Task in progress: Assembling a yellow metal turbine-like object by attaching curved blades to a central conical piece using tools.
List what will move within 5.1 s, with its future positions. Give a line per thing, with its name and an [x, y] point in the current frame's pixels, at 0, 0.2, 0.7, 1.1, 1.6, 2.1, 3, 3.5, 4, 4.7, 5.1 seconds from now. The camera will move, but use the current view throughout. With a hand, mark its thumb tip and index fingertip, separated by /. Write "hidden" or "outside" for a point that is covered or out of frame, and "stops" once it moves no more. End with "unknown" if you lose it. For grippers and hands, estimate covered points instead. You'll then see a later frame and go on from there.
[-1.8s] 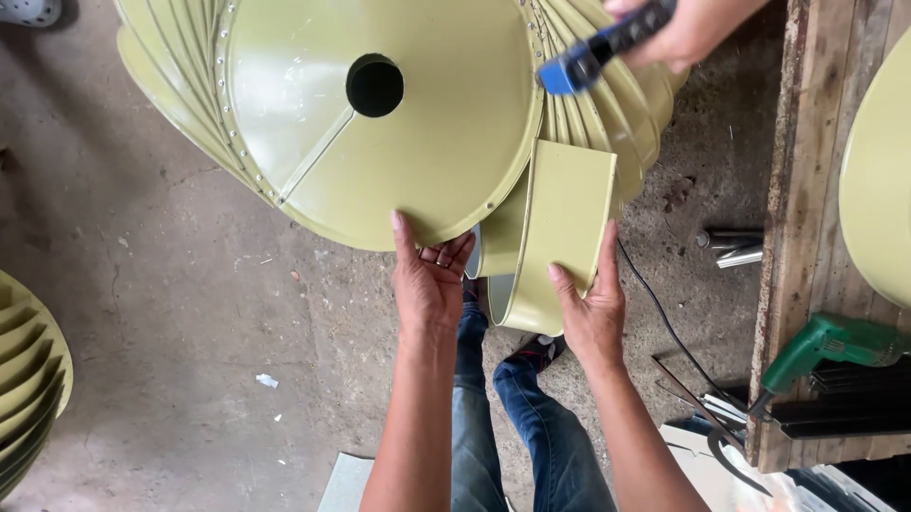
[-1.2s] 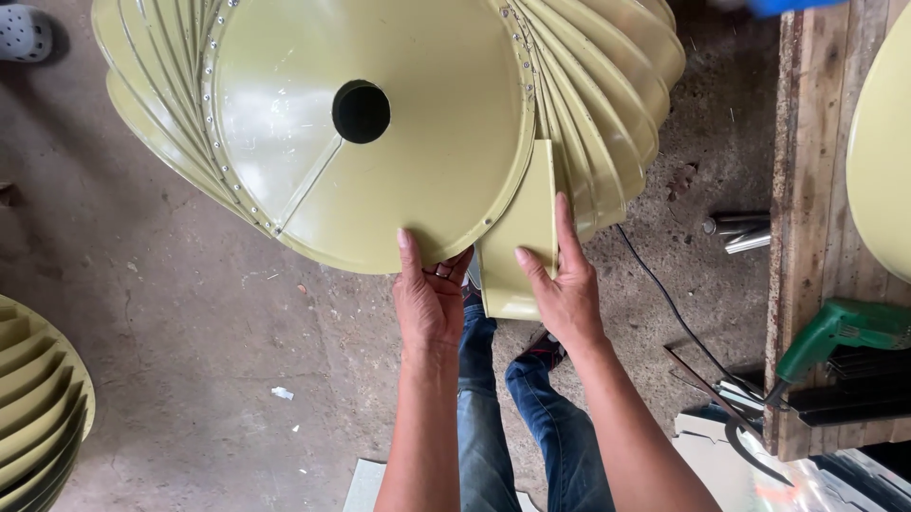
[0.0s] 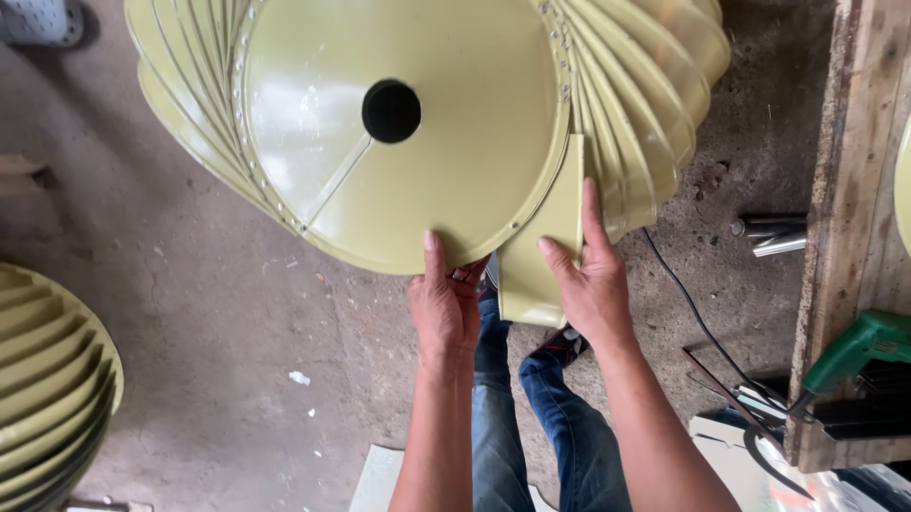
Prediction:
curved yellow metal blade: [542, 245] [539, 247] [562, 254] [538, 241] [536, 233] [533, 232] [528, 237] [522, 246] [528, 241] [554, 225] [554, 213]
left hand: [424, 241]/[443, 225] [423, 250]/[447, 234] [616, 195]/[573, 144] [484, 25]/outside outside outside outside unknown
right hand: [545, 245]/[595, 181] [539, 246]/[584, 181] [539, 257]/[563, 207] [552, 233]/[579, 184] [546, 219]/[574, 174] [545, 211]/[573, 167] [543, 205]/[569, 158] [541, 195]/[572, 146] [547, 196]/[573, 149] [624, 245]/[644, 225] [627, 29]/outside

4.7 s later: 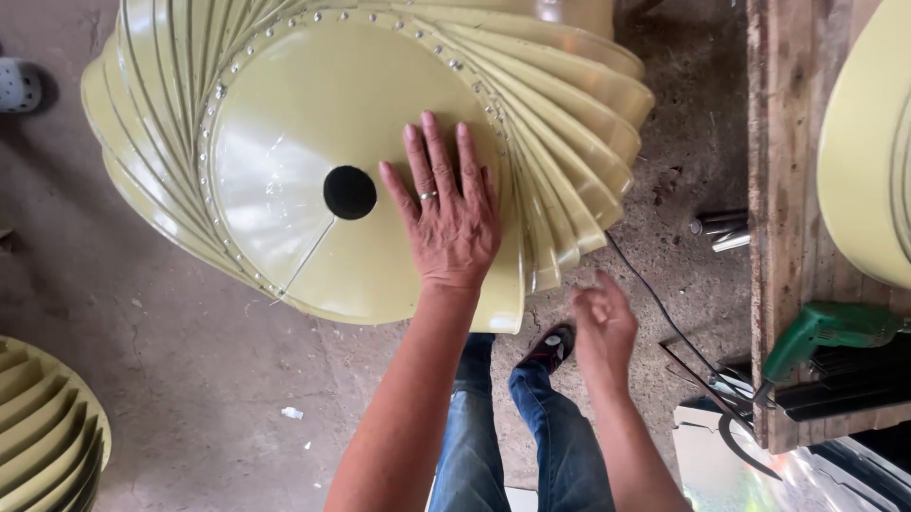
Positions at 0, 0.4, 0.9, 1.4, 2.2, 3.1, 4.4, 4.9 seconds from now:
curved yellow metal blade: [503, 284] [502, 274] [502, 246] [519, 228] [535, 267] [539, 258] [561, 244] [570, 242]
green electric drill: [826, 329] [826, 329] [826, 329] [826, 329] [826, 329] [826, 329] [899, 325] outside
yellow turbine assembly with conical top: [356, 171] [356, 165] [356, 161] [358, 172] [372, 178] [375, 175] [387, 175] [401, 173]
left hand: [483, 169]/[457, 123] [484, 167]/[462, 127] [476, 153]/[455, 107] [464, 139]/[434, 94] [487, 131]/[457, 92] [515, 164]/[501, 117] [486, 152]/[453, 124] [500, 156]/[467, 127]
right hand: [576, 289]/[595, 265] [561, 92]/[613, 39] [511, 69]/[531, 30] [478, 37]/outside [534, 227]/[551, 218] [603, 269]/[599, 269] [854, 353]/[903, 373] outside

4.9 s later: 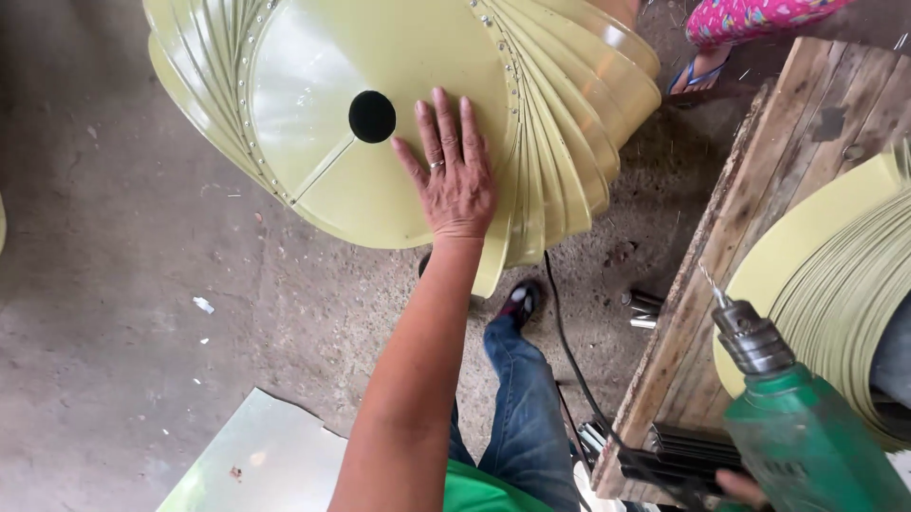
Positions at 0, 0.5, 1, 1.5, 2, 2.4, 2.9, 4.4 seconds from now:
curved yellow metal blade: [497, 245] [503, 222] [498, 222] [496, 216] [431, 266] [434, 265] [433, 265] [507, 212]
green electric drill: [804, 441] [674, 196] [627, 159] [523, 136] [518, 126] [527, 109] [507, 126] [513, 126]
yellow turbine assembly with conical top: [377, 111] [379, 112] [380, 114] [380, 118] [389, 120] [393, 121] [392, 122] [384, 112]
right hand: [707, 476]/[724, 453] [700, 259]/[733, 212] [661, 210]/[691, 146] [572, 191]/[576, 88] [562, 173]/[565, 86] [568, 154]/[569, 77] [555, 167]/[553, 84] [576, 209]/[573, 92]

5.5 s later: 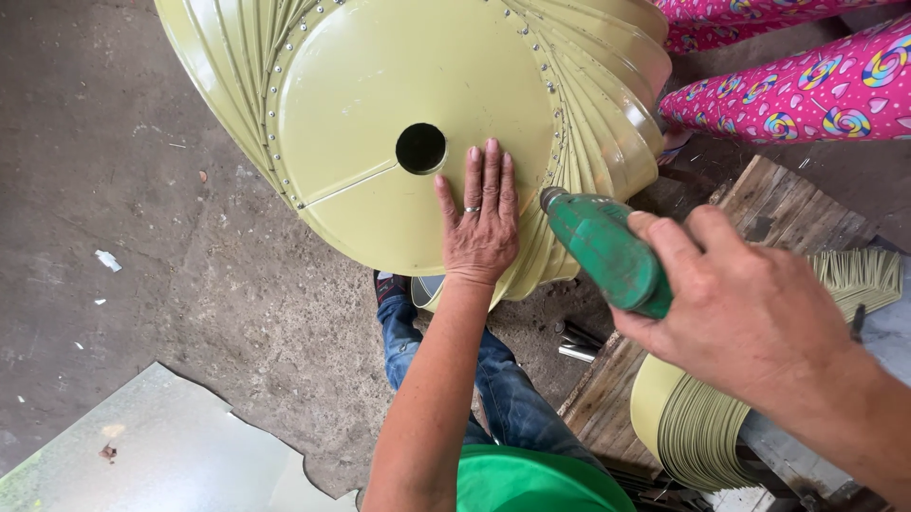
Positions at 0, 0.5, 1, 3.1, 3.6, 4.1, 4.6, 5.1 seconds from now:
curved yellow metal blade: [515, 265] [514, 271] [510, 285] [498, 307] [508, 298] [499, 303] [417, 269] [376, 232]
green electric drill: [609, 249] [615, 243] [629, 239] hidden [677, 300] [599, 446] [566, 507] [591, 473]
yellow turbine assembly with conical top: [417, 139] [419, 142] [422, 148] [408, 194] [424, 160] [434, 163] [456, 181] [445, 140]
left hand: [505, 200]/[503, 153] [505, 201]/[502, 154] [507, 197]/[503, 150] [503, 205]/[500, 160] [504, 202]/[503, 157] [508, 201]/[506, 155] [460, 157]/[440, 136] [401, 115]/[382, 122]
right hand: [624, 314]/[645, 216] [624, 298]/[647, 216] [626, 281]/[660, 210] unknown

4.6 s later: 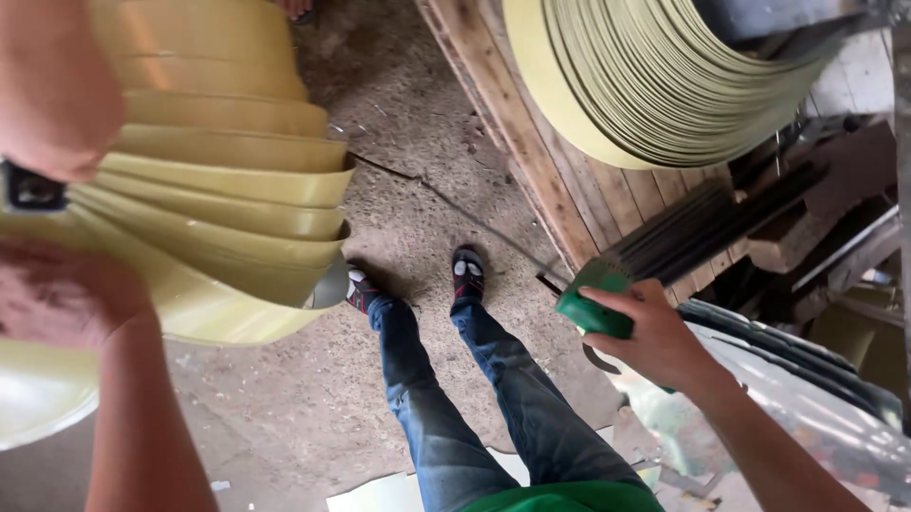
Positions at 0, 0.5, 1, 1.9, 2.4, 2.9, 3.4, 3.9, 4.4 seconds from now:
curved yellow metal blade: [214, 310] [205, 311] [229, 309] [228, 310] [200, 329] [190, 340] [133, 362] [72, 405] [8, 386]
curved yellow metal blade: hidden hidden hidden hidden hidden [600, 380] [373, 414] [215, 395] [135, 359]
green electric drill: [601, 303] [660, 220] [633, 245] stops
yellow turbine assembly with conical top: [100, 242] [120, 208] [32, 270] outside outside outside outside outside outside
left hand: [23, 245]/[12, 249] [34, 256]/[47, 272] [46, 250]/outside [30, 250]/outside [10, 261]/outside [6, 276]/outside [19, 334]/outside outside outside
right hand: [590, 341]/[588, 286] [616, 248]/[636, 213] [697, 165]/[685, 171] unknown

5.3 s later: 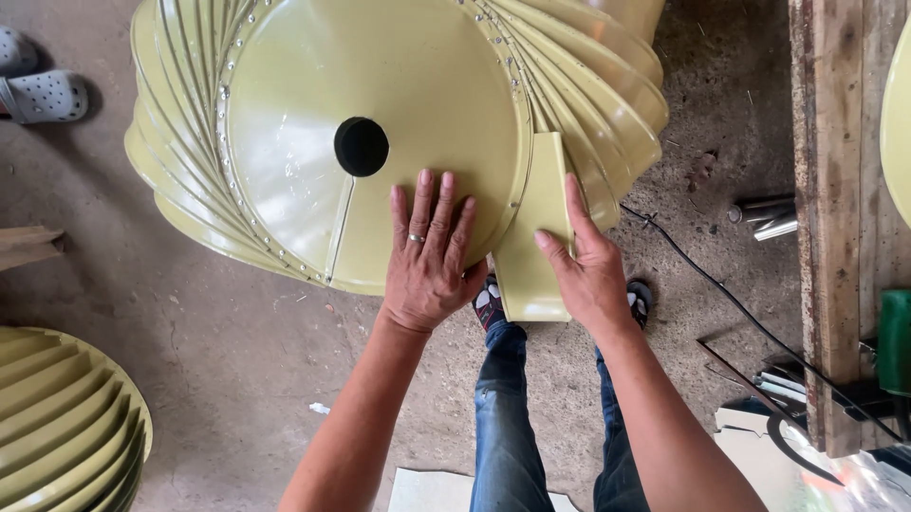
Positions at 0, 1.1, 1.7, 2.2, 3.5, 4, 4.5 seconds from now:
curved yellow metal blade: [538, 235] [516, 253] [509, 238] [508, 232] [502, 249] stops
left hand: [484, 259]/[470, 196] [433, 91]/[426, 54] [412, 30]/outside [418, 31]/outside [406, 21]/outside stops
right hand: [537, 237]/[576, 174] [527, 230]/[539, 185] [520, 211]/[538, 174] [520, 198]/[535, 162] [516, 196]/[531, 160] [516, 193]/[528, 158] [512, 191]/[519, 158]

